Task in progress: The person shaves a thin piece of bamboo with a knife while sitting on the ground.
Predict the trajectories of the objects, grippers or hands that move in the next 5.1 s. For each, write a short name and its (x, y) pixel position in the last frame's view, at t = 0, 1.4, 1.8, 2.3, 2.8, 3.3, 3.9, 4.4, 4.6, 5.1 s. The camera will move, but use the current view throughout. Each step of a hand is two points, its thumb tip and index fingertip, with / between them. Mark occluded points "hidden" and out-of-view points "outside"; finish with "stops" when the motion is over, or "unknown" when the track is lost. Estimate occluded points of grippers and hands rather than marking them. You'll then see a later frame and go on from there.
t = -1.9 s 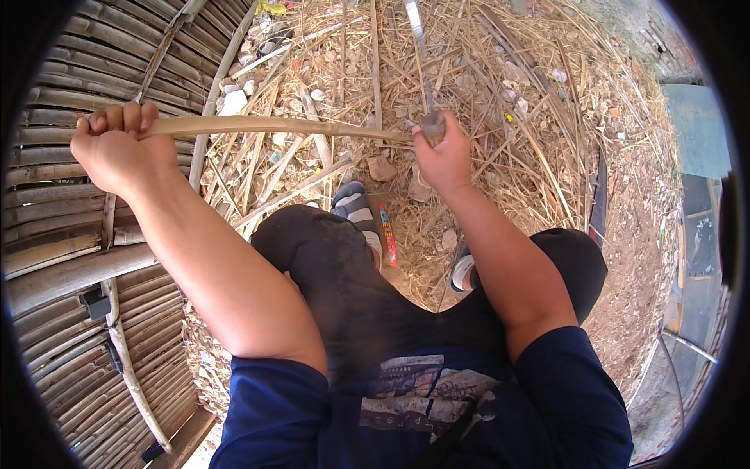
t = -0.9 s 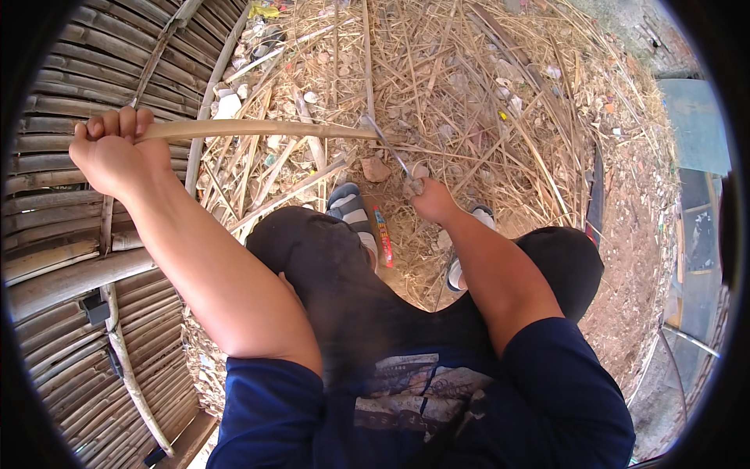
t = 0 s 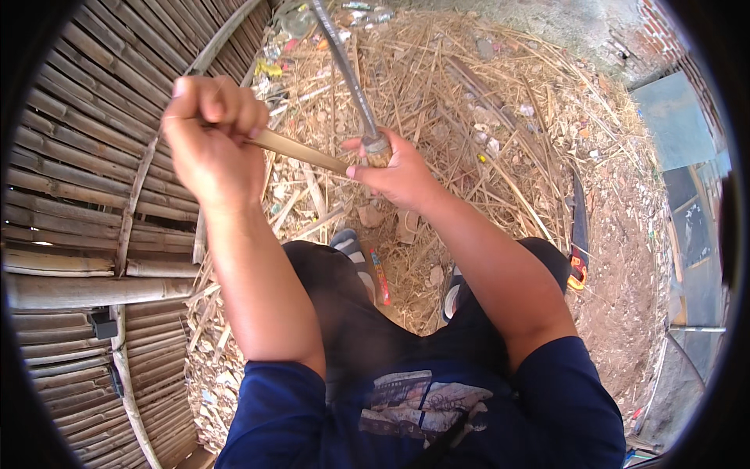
flat bamboo strip: (302, 152) (434, 70) (438, 66) (437, 67) (404, 95) (378, 138) (304, 160) (319, 163) (329, 160) (322, 170)
long knife with wooden handle: (349, 77) (466, 42) (472, 40) (472, 40) (433, 51) (417, 68) (378, 181) (375, 192) (365, 160) (365, 178)
left hand: (185, 82)/(210, 116) (571, 384)/(564, 355) (567, 383)/(567, 344) (553, 379)/(557, 351) (421, 37)/(416, 19) (272, 52)/(280, 47) (147, 114)/(213, 130) (163, 112)/(194, 141) (149, 120)/(201, 132) (136, 129)/(179, 134)
right hand: (355, 170)/(358, 147) (439, 117)/(445, 114) (440, 114)/(446, 110) (439, 116)/(450, 113) (422, 142)/(432, 130) (415, 141)/(425, 134) (394, 222)/(404, 205) (386, 240)/(395, 228) (382, 228)/(390, 215) (384, 232)/(390, 215)

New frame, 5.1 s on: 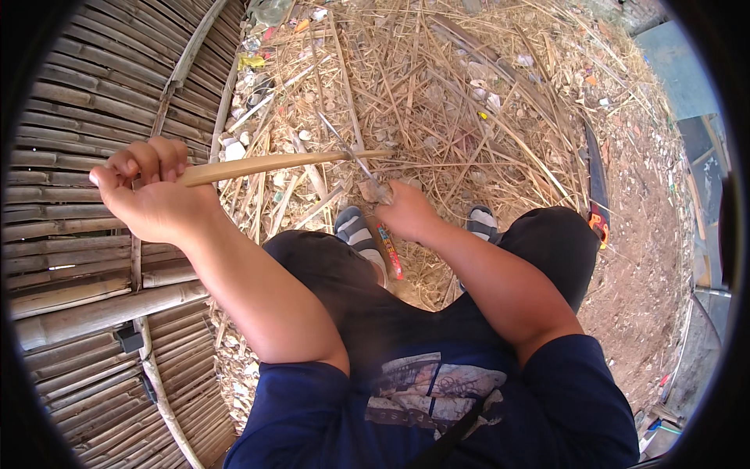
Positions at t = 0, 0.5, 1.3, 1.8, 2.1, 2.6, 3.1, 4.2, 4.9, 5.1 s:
flat bamboo strip: (277, 162) (276, 160) (279, 160) (278, 158) (275, 162) (256, 165) (250, 169) (229, 182) stops
long knife with wooden handle: (352, 155) (345, 154) (336, 161) (333, 157) (363, 147) (370, 87) (332, 158) (271, 164) (331, 163) (359, 174)
left hand: (96, 174)/(132, 166) (101, 156)/(138, 163) (95, 161)/(143, 154) (92, 169)/(143, 156) (85, 190)/(132, 173) (66, 221)/(113, 179) (81, 187)/(104, 169) (82, 211)/(114, 186) (78, 236)/(105, 201) (76, 229)/(104, 196)
right hand: (378, 207)/(384, 189) (374, 213)/(379, 195) (372, 219)/(375, 204) (374, 211)/(378, 195) (383, 193)/(393, 184) (384, 152)/(399, 141) (368, 217)/(372, 196) (337, 217)/(341, 200) (362, 215)/(365, 198) (372, 211)/(379, 196)

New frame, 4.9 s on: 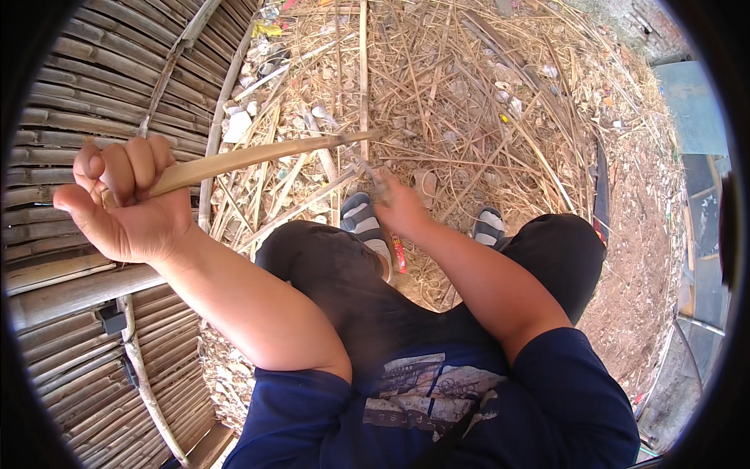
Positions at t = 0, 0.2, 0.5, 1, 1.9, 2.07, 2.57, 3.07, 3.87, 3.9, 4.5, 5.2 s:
flat bamboo strip: (255, 155) (257, 150) (269, 145) (266, 147) (269, 145) (267, 143) (267, 143) (268, 144) (276, 141) (274, 137) hidden hidden
long knife with wooden handle: (349, 147) (377, 161) (286, 146) (298, 142) (368, 157) (352, 149) (354, 145) (353, 144) (297, 117) (304, 121) (357, 83) (354, 81)
left hand: (57, 214)/(94, 168) (53, 206)/(92, 161) (59, 162)/(99, 149) (60, 185)/(99, 159) (59, 179)/(94, 163) (59, 168)/(97, 158) (56, 171)/(95, 158) (51, 201)/(108, 181) (81, 306)/(127, 195) (94, 322)/(141, 187) (329, 360)/(331, 203) (300, 419)/(336, 171)
right hand: (377, 205)/(382, 188) (388, 201)/(395, 187) (346, 207)/(351, 188) (336, 204)/(347, 189) (371, 199)/(380, 187) (366, 197)/(376, 186) (374, 198)/(383, 186) (367, 196)/(376, 181) (341, 196)/(345, 176) (346, 193)/(350, 174) (373, 176)/(379, 164) (374, 175)/(380, 161)

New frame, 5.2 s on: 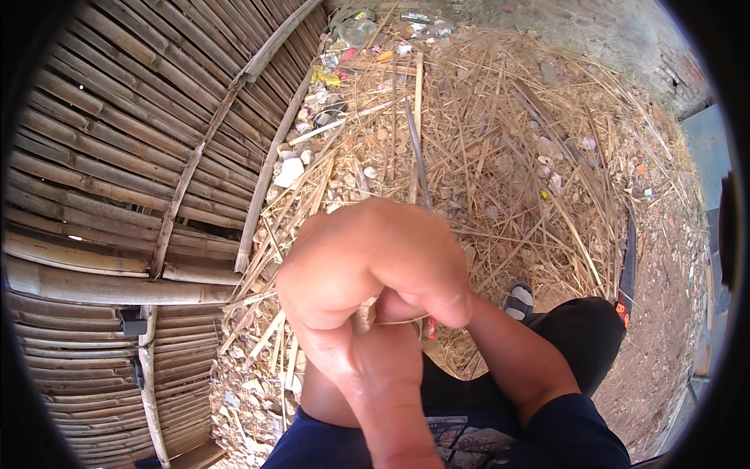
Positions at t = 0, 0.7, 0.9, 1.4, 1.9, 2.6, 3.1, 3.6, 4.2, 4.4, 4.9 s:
flat bamboo strip: hidden (342, 218) (354, 216) (363, 217) (339, 218) (347, 217) (351, 216) (362, 222) (364, 222) (358, 224) (353, 214)
long knife with wooden handle: (417, 152) (342, 201) (387, 211) (388, 212) (380, 219) (408, 208) (414, 214) (412, 211) (408, 211) (346, 198) (361, 197)
left hand: outside/(455, 310) (132, 188)/(183, 199) (130, 178)/(183, 197) (129, 176)/(182, 192) (124, 203)/(169, 208) (121, 196)/(176, 198) (116, 188)/(180, 189) (116, 253)/(179, 229) (113, 283)/(174, 238) (110, 277)/(171, 233) (110, 222)/(171, 180)
right hand: (425, 248)/(432, 234) (390, 274)/(396, 254) (407, 272)/(414, 255) (403, 270)/(411, 252) (399, 274)/(406, 257) (411, 265)/(417, 250) (414, 269)/(423, 257) (415, 262)/(424, 249) (415, 262)/(421, 247) (393, 267)/(395, 246) (394, 265)/(398, 247)

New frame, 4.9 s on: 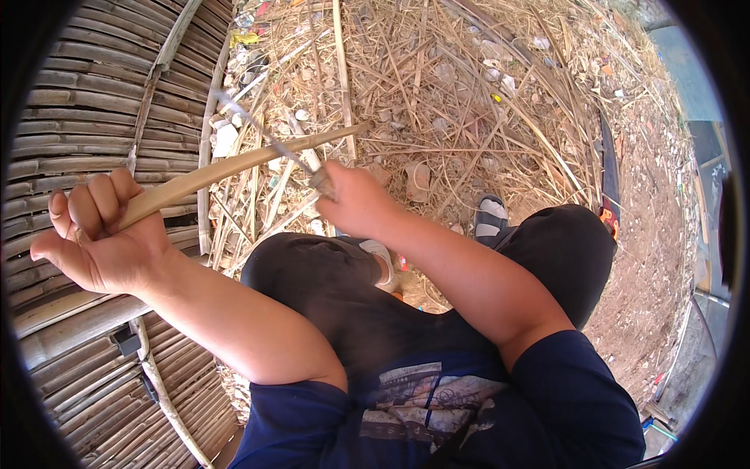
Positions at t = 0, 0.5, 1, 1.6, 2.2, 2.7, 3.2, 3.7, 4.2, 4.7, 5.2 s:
long knife with wooden handle: (275, 142) (289, 152) (310, 145) (328, 146) (263, 153) (324, 146) (324, 141) (360, 146) (353, 146) (298, 145) (258, 142)
left hand: (39, 261)/(65, 205) (36, 235)/(73, 201) (36, 233)/(74, 204) (39, 233)/(75, 210) (36, 228)/(73, 202) (39, 234)/(73, 200) (40, 233)/(73, 200) (44, 244)/(73, 204) (48, 291)/(68, 230) (46, 301)/(69, 245) (52, 308)/(78, 263)
right hand: (328, 203)/(330, 183) (332, 207)/(335, 184) (345, 201)/(350, 184) (350, 200)/(356, 186) (325, 214)/(326, 194) (348, 200)/(354, 182) (350, 202)/(354, 184) (372, 197)/(378, 181) (369, 198)/(374, 181) (346, 198)/(350, 182) (328, 199)/(327, 179)

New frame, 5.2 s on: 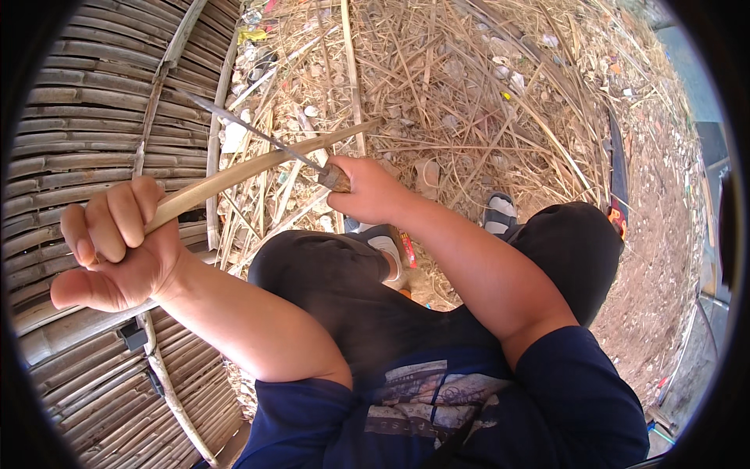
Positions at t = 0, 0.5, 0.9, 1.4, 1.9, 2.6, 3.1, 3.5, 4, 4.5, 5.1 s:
flat bamboo strip: (248, 169) (251, 168) (249, 163) (247, 164) (240, 159) (225, 161) (212, 170) (229, 185) (398, 114) (463, 98) (456, 102)
long knife with wooden handle: (267, 138) (282, 136) (343, 136) (373, 143) (345, 138) (297, 137) (310, 137) (341, 71) (445, 22) (486, 0) outside
left hand: (60, 302)/(87, 257) (65, 314)/(91, 264) (57, 299)/(79, 243) (54, 287)/(76, 229) (43, 224)/(80, 178) (55, 219)/(87, 178) (58, 227)/(92, 177) (69, 171)/(143, 94) unknown
right hand: (337, 195)/(337, 176) (353, 194)/(351, 183) (367, 188)/(371, 176) (383, 194)/(395, 179) (367, 193)/(374, 177) (348, 199)/(348, 176) (356, 197)/(359, 175) (371, 171)/(383, 143) (435, 148)/(444, 126) (457, 131)/(472, 110) (465, 131)/(479, 113)

